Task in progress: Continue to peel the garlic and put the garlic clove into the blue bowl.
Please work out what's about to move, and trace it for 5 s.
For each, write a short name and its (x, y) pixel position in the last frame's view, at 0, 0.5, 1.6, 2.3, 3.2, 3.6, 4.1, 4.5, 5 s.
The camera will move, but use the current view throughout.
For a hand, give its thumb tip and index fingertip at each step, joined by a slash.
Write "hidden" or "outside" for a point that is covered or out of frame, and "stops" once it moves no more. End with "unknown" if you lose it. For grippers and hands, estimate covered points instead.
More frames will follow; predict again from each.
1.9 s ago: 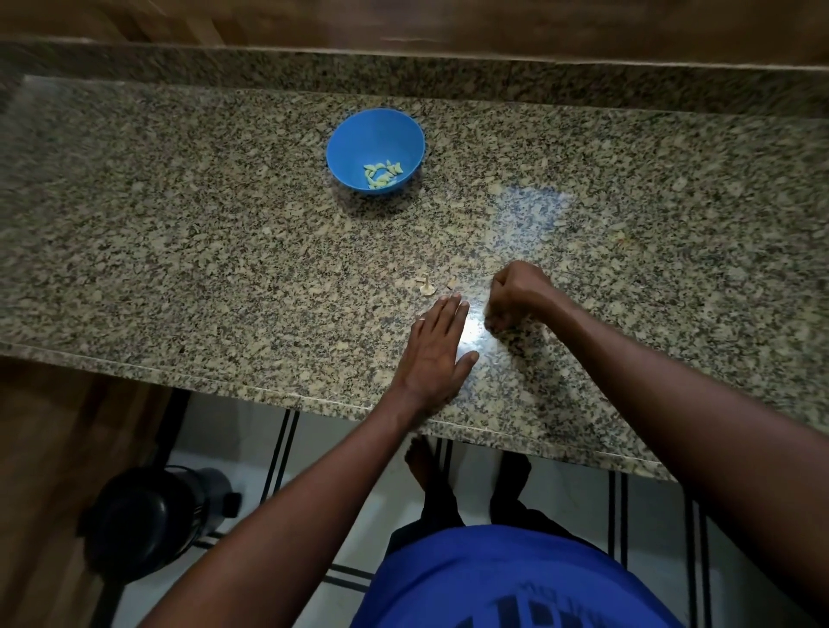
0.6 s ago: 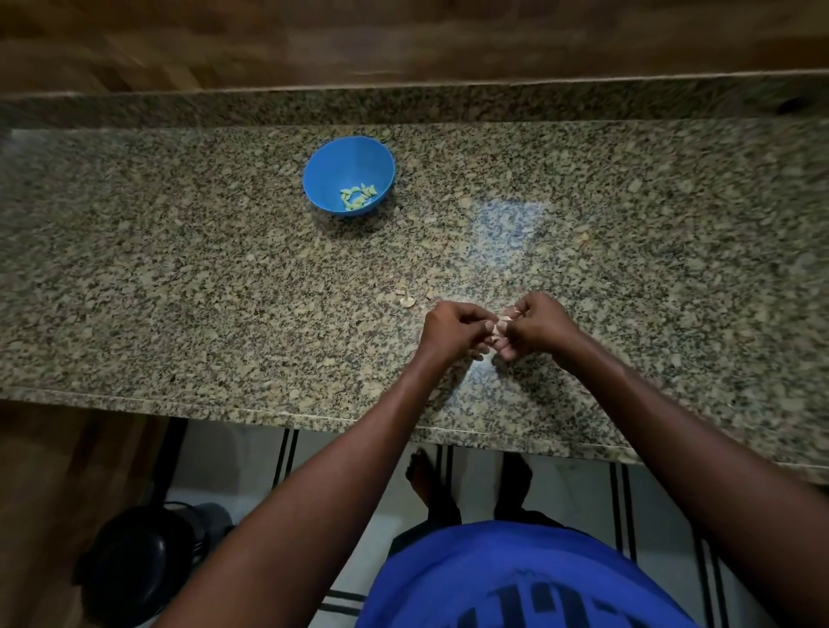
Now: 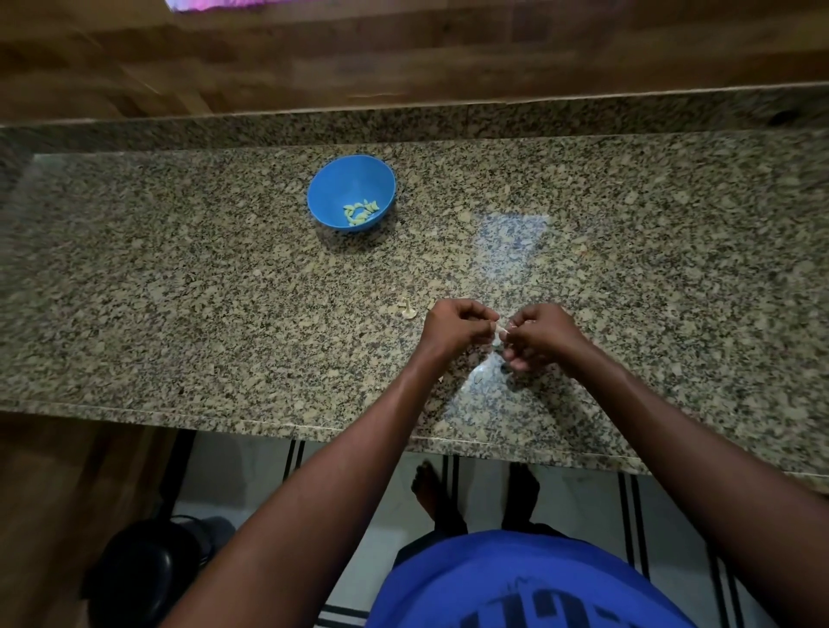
garlic clove: (501, 331) (489, 323) (488, 322) (492, 305) (501, 306) (501, 306) (495, 314) (486, 293) (490, 293)
left hand: (487, 330)/(490, 323) (485, 322)/(482, 320) (475, 327)/(477, 314) (482, 307)/(484, 305) (490, 305)/(491, 298) (493, 308)/(492, 298) (481, 313)/(493, 305) (478, 299)/(481, 288) (484, 292)/(491, 285)
right hand: (512, 338)/(513, 339) (499, 328)/(499, 333) (497, 324)/(496, 325) (500, 310)/(495, 306) (506, 312)/(502, 307) (508, 317)/(496, 316) (505, 322)/(503, 318) (510, 323)/(514, 320) (517, 318)/(515, 316)

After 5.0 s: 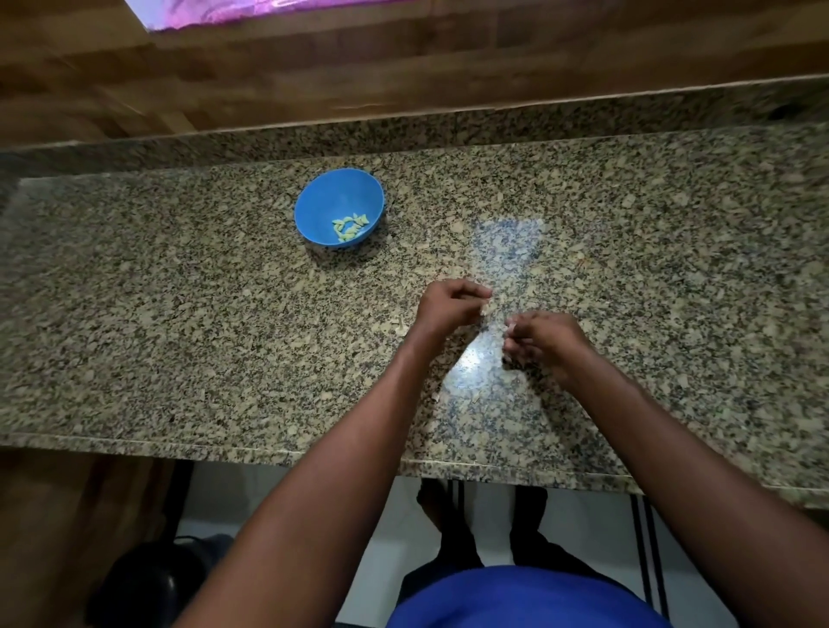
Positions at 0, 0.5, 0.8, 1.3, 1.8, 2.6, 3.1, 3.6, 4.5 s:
garlic clove: (484, 307) (501, 317) (498, 319) (493, 303) (509, 316) hidden hidden hidden hidden
left hand: (479, 306)/(485, 299) (493, 318)/(492, 306) (488, 319)/(488, 304) (474, 320)/(473, 310) (464, 326)/(473, 321) (457, 369)/(463, 373) (490, 409)/(488, 403) (424, 359)/(427, 364) (432, 387)/(433, 385)
right hand: (513, 333)/(511, 331) (502, 323)/(501, 322) (502, 327)/(500, 321) (497, 305)/(503, 305) (511, 311)/(512, 311) (527, 353)/(520, 355) (515, 356)/(512, 371) (491, 362)/(486, 369) (465, 380)/(458, 380)

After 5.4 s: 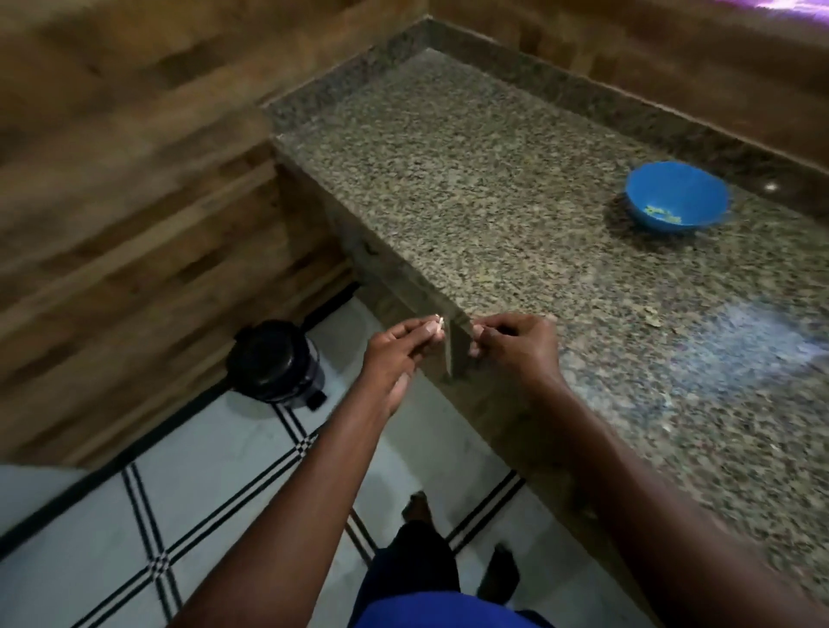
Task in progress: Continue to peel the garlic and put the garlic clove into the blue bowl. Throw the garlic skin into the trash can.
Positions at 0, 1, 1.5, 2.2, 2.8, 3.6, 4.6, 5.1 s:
garlic skin scraps: (439, 321) (170, 318) (210, 343) hidden hidden hidden hidden hidden
left hand: (437, 331)/(438, 323) (168, 324)/(169, 319) (209, 348)/(211, 343) (268, 359)/(270, 361) (210, 293)/(215, 288) (544, 302)/(559, 308) (684, 365)/(697, 355) (607, 301)/(615, 299)
right hand: (480, 329)/(477, 330) (201, 312)/(197, 310) (242, 335)/(242, 336) (277, 353)/(287, 350) (220, 282)/(228, 294) (598, 322)/(582, 322) (775, 288)/(771, 291) (683, 220)/(676, 220)

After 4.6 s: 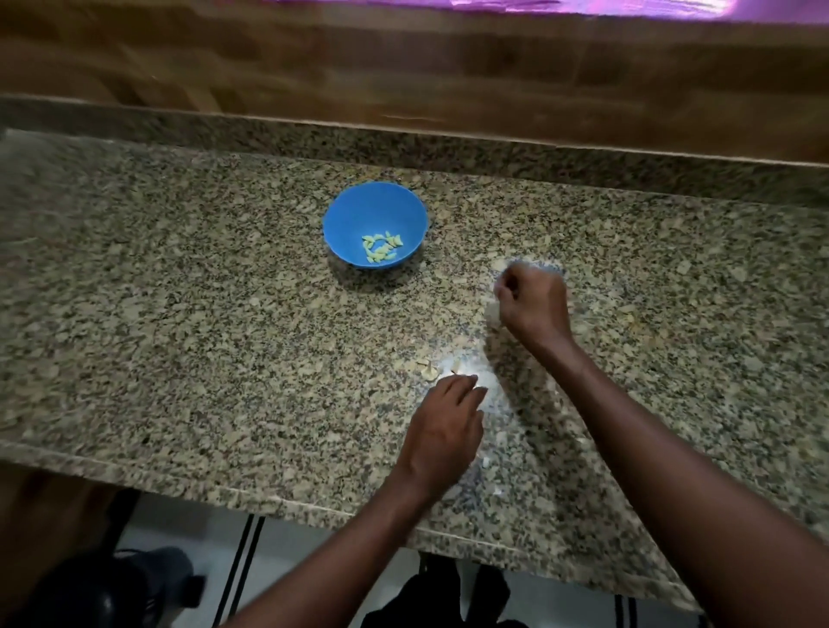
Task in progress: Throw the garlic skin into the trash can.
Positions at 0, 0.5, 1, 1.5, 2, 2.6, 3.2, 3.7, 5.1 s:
garlic clove: hidden hidden hidden (490, 393) (503, 389) (513, 385) (525, 380) (528, 374) (555, 363)
left hand: (477, 409)/(482, 387) (375, 381)/(384, 369) (424, 362)/(429, 350) (417, 377)/(417, 354) (468, 408)/(472, 382) (481, 410)/(468, 371) (516, 380)/(510, 376) (521, 376)/(520, 377) (547, 368)/(542, 354)
right hand: (502, 287)/(501, 290) (392, 256)/(387, 255) (460, 375)/(453, 369) (510, 395)/(507, 396) (504, 394)/(508, 392) (508, 384)/(505, 387) (530, 383)/(532, 387) (539, 374)/(551, 384) (557, 368)/(558, 368)

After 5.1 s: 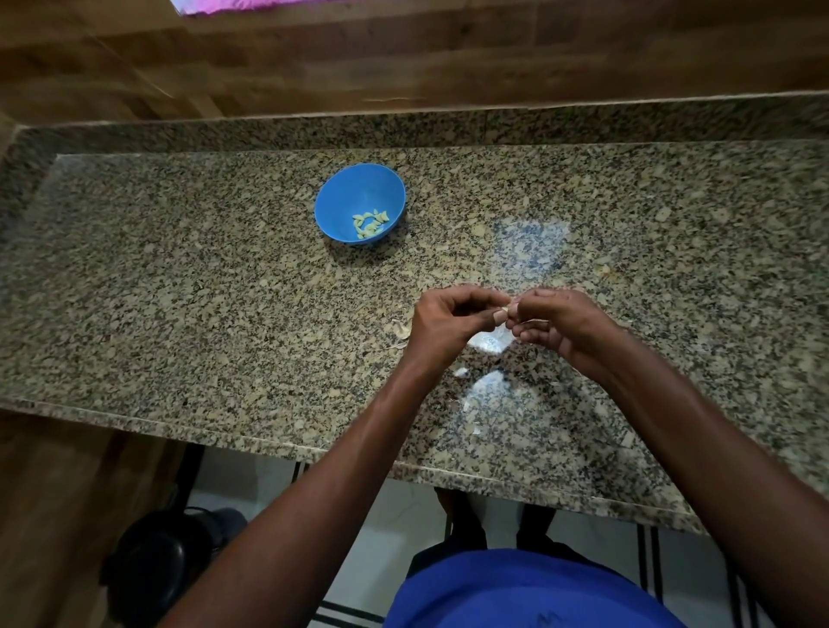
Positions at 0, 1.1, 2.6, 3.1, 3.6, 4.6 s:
right hand: (512, 315)/(512, 314) (512, 306)/(513, 310) (514, 316)/(522, 318) (516, 325)/(520, 330) (524, 328)/(518, 328) (518, 319)/(518, 325)

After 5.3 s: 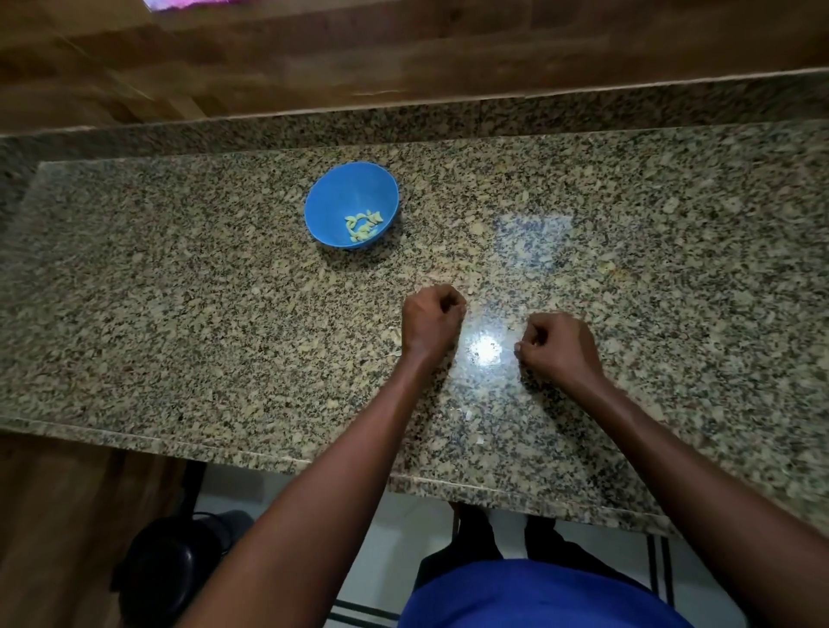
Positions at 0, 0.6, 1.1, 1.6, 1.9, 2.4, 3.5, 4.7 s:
dry garlic stem with base: (399, 339) (399, 339) (399, 339) (399, 339) (399, 339) (399, 339) (407, 331) (460, 411)
left hand: (458, 311)/(461, 307) (483, 382)/(489, 361) (468, 400)/(473, 394) (470, 392)/(459, 370) (483, 445)/(478, 440) (455, 403)/(455, 400) (407, 355)/(401, 365) (344, 347)/(341, 328)
right hand: (523, 348)/(528, 352) (542, 355)/(535, 353) (520, 375)/(516, 386) (504, 389)/(492, 382) (511, 404)/(498, 402) (493, 411)/(475, 396) (477, 400)/(443, 403) (471, 407)/(440, 402)

